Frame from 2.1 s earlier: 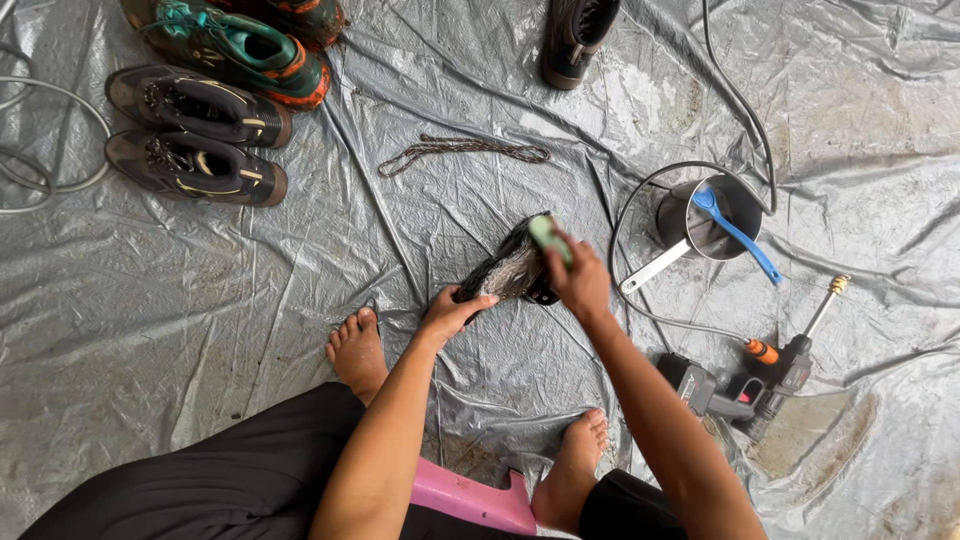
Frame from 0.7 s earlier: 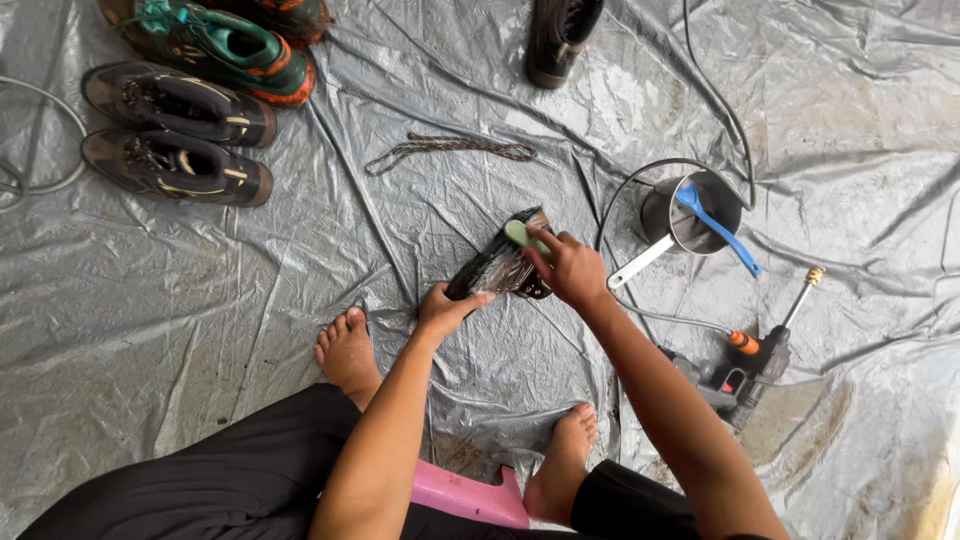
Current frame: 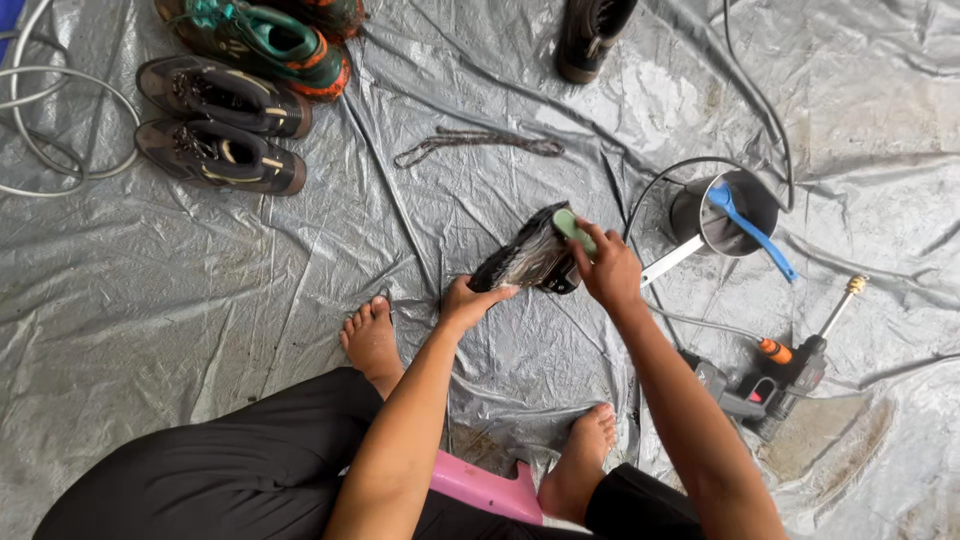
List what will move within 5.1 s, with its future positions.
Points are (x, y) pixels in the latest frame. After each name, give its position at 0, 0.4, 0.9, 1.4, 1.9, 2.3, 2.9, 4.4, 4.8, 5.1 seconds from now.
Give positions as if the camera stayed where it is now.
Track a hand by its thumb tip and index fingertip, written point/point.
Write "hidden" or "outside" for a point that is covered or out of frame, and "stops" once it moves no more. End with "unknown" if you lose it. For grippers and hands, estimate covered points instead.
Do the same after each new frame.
dark soapy hiking boot: (530, 258) (525, 259) (532, 250) (525, 255) (525, 253) (533, 239) (541, 235) (544, 231) (539, 240) (542, 232)
light green scrub brush: (573, 229) (552, 234) (527, 254) (541, 239) (520, 244) (523, 239) (514, 251) (526, 240) (557, 223) (534, 237)
left hand: (515, 289)/(482, 284) (518, 296)/(481, 289) (522, 293)/(479, 281) (521, 290)/(481, 280) (528, 299)/(480, 285) (533, 280)/(504, 251) (532, 281)/(514, 250) (536, 276)/(516, 249) stops
right hand: (572, 243)/(577, 222) (552, 248)/(556, 231) (535, 269)/(536, 250) (542, 246)/(545, 237) (521, 252)/(519, 236) (522, 243)/(530, 234) (515, 262)/(523, 249) (526, 248)/(531, 241) (546, 234)/(555, 222) (537, 250)/(544, 240)

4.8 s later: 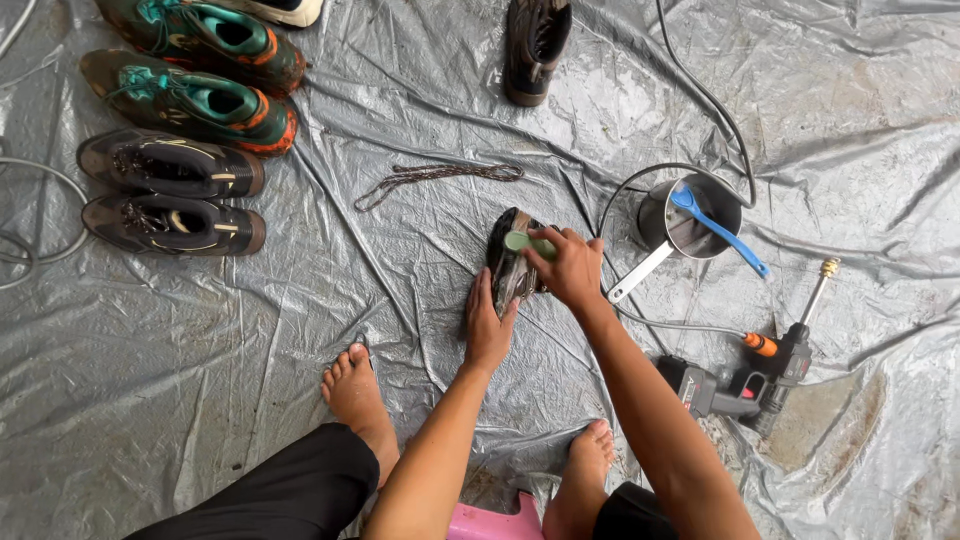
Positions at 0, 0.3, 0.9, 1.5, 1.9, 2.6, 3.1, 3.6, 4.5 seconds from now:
dark soapy hiking boot: (511, 261) (514, 252) (521, 247) (525, 254) (530, 254) (519, 263) (520, 253) (515, 266) (517, 259)
light green scrub brush: (526, 243) (505, 260) (490, 283) (621, 203) (591, 209) (542, 218) (504, 264) (530, 217) (523, 239)
left hand: (515, 299)/(487, 268) (517, 297)/(490, 269) (521, 295)/(499, 273) (515, 298)/(490, 262) (523, 294)/(496, 261) (501, 284)/(494, 265) stops
right hand: (517, 256)/(525, 242) (510, 273)/(516, 261) (488, 294)/(494, 277) (609, 212)/(621, 199) (667, 218)/(670, 220) (540, 228)/(543, 211) (505, 267)/(503, 249) (527, 228)/(533, 211) (523, 255)/(524, 239)

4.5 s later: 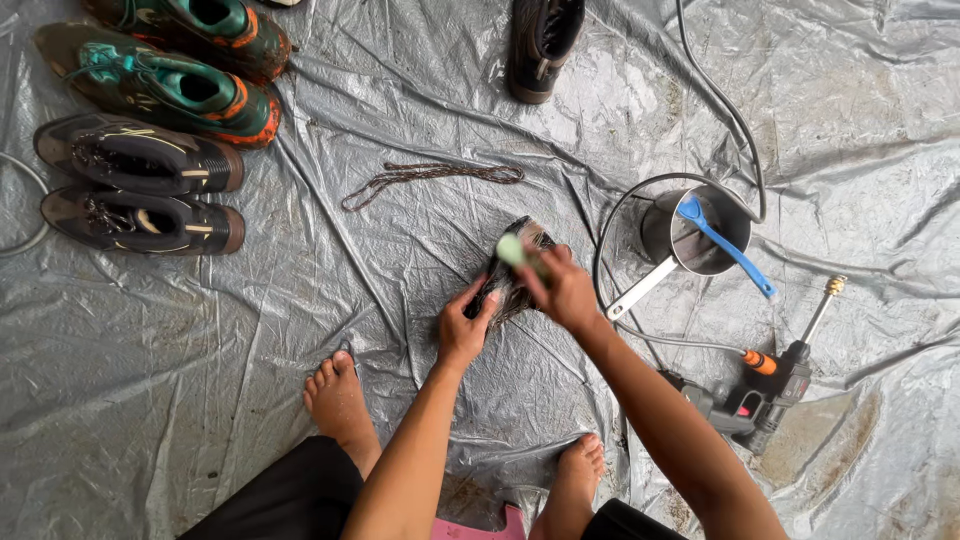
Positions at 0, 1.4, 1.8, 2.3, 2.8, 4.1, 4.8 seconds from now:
light green scrub brush: (519, 253) (532, 226) (532, 237) (522, 251) (719, 230) (682, 234) (515, 277)
right hand: (518, 271)/(520, 253) (528, 238)/(537, 224) (526, 249)/(535, 235) (523, 265)/(527, 248) (703, 240)/(721, 232) (673, 246)/(681, 230) (518, 293)/(520, 269)

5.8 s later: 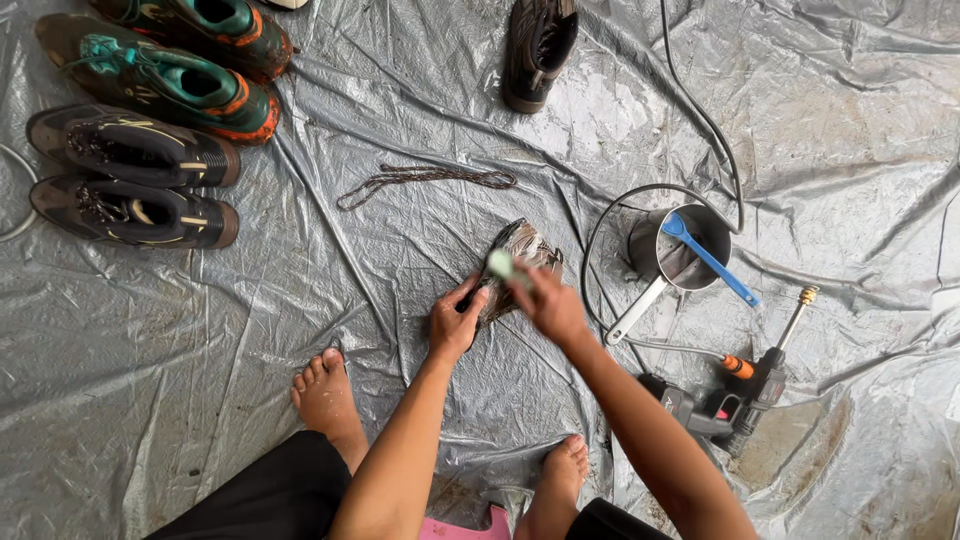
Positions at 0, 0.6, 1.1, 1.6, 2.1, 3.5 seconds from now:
light green scrub brush: (507, 270) (491, 284) (546, 232) (497, 267) (534, 242) (555, 246)
right hand: (508, 285)/(510, 267) (495, 301)/(496, 281) (544, 241)/(551, 232) (501, 282)/(503, 265) (533, 256)/(536, 244) (551, 257)/(558, 246)

